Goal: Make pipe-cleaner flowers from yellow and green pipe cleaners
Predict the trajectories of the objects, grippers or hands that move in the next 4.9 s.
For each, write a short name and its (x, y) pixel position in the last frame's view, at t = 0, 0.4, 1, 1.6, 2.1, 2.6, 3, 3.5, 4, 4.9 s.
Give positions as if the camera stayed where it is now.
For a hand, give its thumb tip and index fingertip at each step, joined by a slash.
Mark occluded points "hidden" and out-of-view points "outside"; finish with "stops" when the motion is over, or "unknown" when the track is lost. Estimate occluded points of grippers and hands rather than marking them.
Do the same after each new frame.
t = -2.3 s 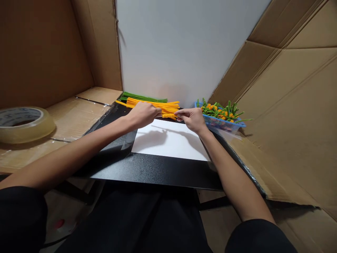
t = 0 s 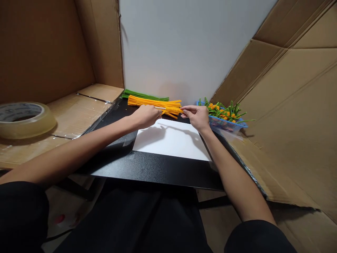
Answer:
yellow pipe cleaner: (172, 110) (170, 118) (169, 119) (172, 110) (172, 110) (171, 111) (170, 109) (174, 105) (171, 110) (169, 109)
thin wooden stick: (167, 109) (165, 119) (166, 120) (168, 110) (167, 110) (169, 111) (166, 109) (170, 104) (167, 109) (166, 108)
left hand: (161, 116)/(157, 119) (161, 111)/(157, 113) (160, 112)/(158, 114) (160, 119)/(156, 121) (162, 107)/(156, 115) (158, 112)/(155, 115) (162, 103)/(156, 112) (160, 104)/(158, 109) (162, 110)/(159, 112) (156, 111)/(158, 113)
right hand: (180, 109)/(179, 109) (179, 116)/(177, 115) (178, 116)/(177, 117) (183, 108)/(181, 108) (184, 109)/(182, 109) (181, 111)/(179, 111) (183, 109)/(181, 109) (181, 107)/(182, 106) (179, 111)/(180, 110) (179, 109)/(178, 109)

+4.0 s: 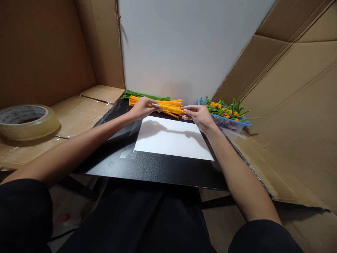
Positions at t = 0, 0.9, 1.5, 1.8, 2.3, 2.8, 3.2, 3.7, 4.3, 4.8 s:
left hand: (162, 110)/(160, 112) (157, 110)/(159, 113) (161, 104)/(156, 105) (161, 106)/(155, 106) (160, 111)/(156, 113) (163, 104)/(160, 110) (158, 109)/(156, 116) (158, 109)/(155, 116) (159, 111)/(153, 117) (158, 107)/(158, 110)
right hand: (180, 110)/(181, 109) (180, 108)/(179, 108) (177, 111)/(176, 111) (178, 111)/(176, 110) (181, 107)/(181, 107) (183, 105)/(181, 106) (183, 108)/(179, 109) (182, 110)/(179, 110) (177, 113)/(175, 111) (175, 123)/(173, 118)

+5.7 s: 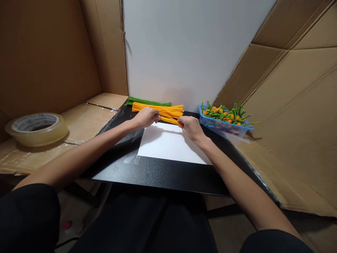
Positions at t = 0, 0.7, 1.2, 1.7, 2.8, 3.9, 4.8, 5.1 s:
yellow pipe cleaner: (170, 120) (167, 124) (166, 127) (166, 127) (167, 126) stops
thin wooden stick: (168, 120) (167, 124) stops
left hand: (158, 116)/(157, 122) (159, 124)/(159, 125) (168, 128)/(163, 126) (167, 129)/(164, 128) (167, 127)/(163, 126) (162, 126)/(161, 128) (165, 126)/(159, 129) (165, 125)/(159, 128)
right hand: (183, 124)/(177, 124) (174, 125)/(171, 126) (168, 125)/(166, 128) (168, 127)/(165, 129) (166, 123)/(167, 129) (168, 127)/(168, 128) stops

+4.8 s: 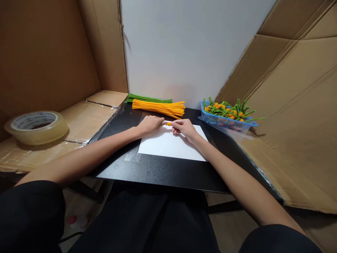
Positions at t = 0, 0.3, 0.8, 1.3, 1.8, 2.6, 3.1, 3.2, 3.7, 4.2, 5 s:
left hand: (166, 123)/(160, 126) (166, 122)/(160, 125) (166, 122)/(161, 125) (168, 124)/(161, 126) (167, 123)/(161, 126) (160, 119)/(157, 119) (158, 120)/(155, 121) (158, 121)/(155, 122) (160, 125)/(159, 125) (163, 128)/(162, 130) (161, 122)/(160, 124)
right hand: (167, 123)/(170, 127) (168, 122)/(170, 127) (177, 112)/(174, 122) (174, 118)/(176, 129) (173, 118)/(177, 130) (180, 118)/(183, 125) (178, 119)/(180, 127) (177, 122)/(178, 128) (171, 125)/(172, 128) (169, 127)/(169, 132) (169, 125)/(169, 126)

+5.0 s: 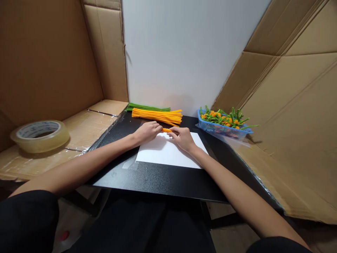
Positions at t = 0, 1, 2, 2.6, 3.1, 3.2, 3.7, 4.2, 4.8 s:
yellow pipe cleaner: (166, 130) (165, 129) (168, 136) (164, 128) (163, 130) (161, 131) (155, 128) (156, 135) (156, 135)
thin wooden stick: (169, 131) (170, 132) (169, 136) (169, 128) (168, 130) (168, 130) (180, 128) (183, 130) (182, 131)
left hand: (160, 130)/(158, 131) (158, 128)/(159, 128) (159, 137)/(162, 138) (155, 128)/(159, 127) (164, 134)/(165, 134) (164, 132)/(163, 132) (158, 130)/(155, 128) (149, 106)/(150, 103) (147, 114)/(149, 113)
right hand: (168, 133)/(167, 134) (167, 133)/(169, 136) (168, 135)/(168, 137) (167, 132)/(168, 129) (168, 129)/(167, 136) (169, 129)/(169, 135) (191, 128)/(192, 132) (194, 132)/(194, 133) (190, 125)/(188, 126)

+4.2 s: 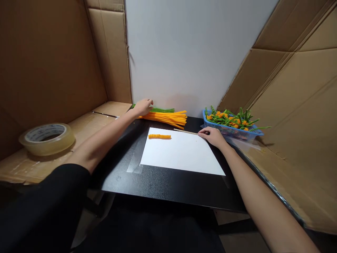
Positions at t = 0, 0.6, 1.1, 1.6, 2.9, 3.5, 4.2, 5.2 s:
thin wooden stick: (187, 132) (186, 133) (186, 147) (190, 158) (193, 135) (186, 140) (206, 133) hidden
bundle of green pipe cleaners: (154, 110) (154, 110) (150, 110) hidden (167, 99) (153, 107) (150, 112) (149, 104)
left hand: (152, 108)/(153, 105) (150, 116)/(152, 115) (151, 115)/(153, 112) (186, 147)/(179, 141) (186, 129)/(189, 127) (159, 112)/(161, 111) (163, 120)/(161, 113) (163, 114)/(167, 107)
right hand: (199, 134)/(199, 135) (195, 127)/(193, 128) (163, 111)/(160, 108) unknown

